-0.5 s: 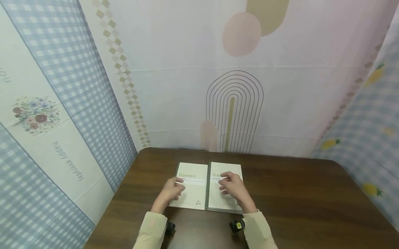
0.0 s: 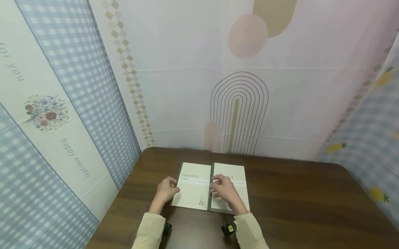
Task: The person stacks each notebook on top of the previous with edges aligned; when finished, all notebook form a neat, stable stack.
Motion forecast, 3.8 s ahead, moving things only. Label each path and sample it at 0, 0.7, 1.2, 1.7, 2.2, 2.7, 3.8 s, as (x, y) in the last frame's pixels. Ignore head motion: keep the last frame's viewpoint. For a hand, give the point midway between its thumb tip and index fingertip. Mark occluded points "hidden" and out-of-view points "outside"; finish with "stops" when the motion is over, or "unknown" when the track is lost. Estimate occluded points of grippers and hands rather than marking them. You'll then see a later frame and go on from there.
cream Gambit notebook with dark spine: (193, 185) (193, 186) (193, 185) (191, 184) (189, 180) (192, 179) (204, 179)
left hand: (178, 186) (177, 188) (175, 186) (173, 186) (172, 184) (175, 184) (188, 185)
right hand: (213, 181) (199, 188) (198, 189) (204, 189) (208, 186) (210, 187) (224, 187)

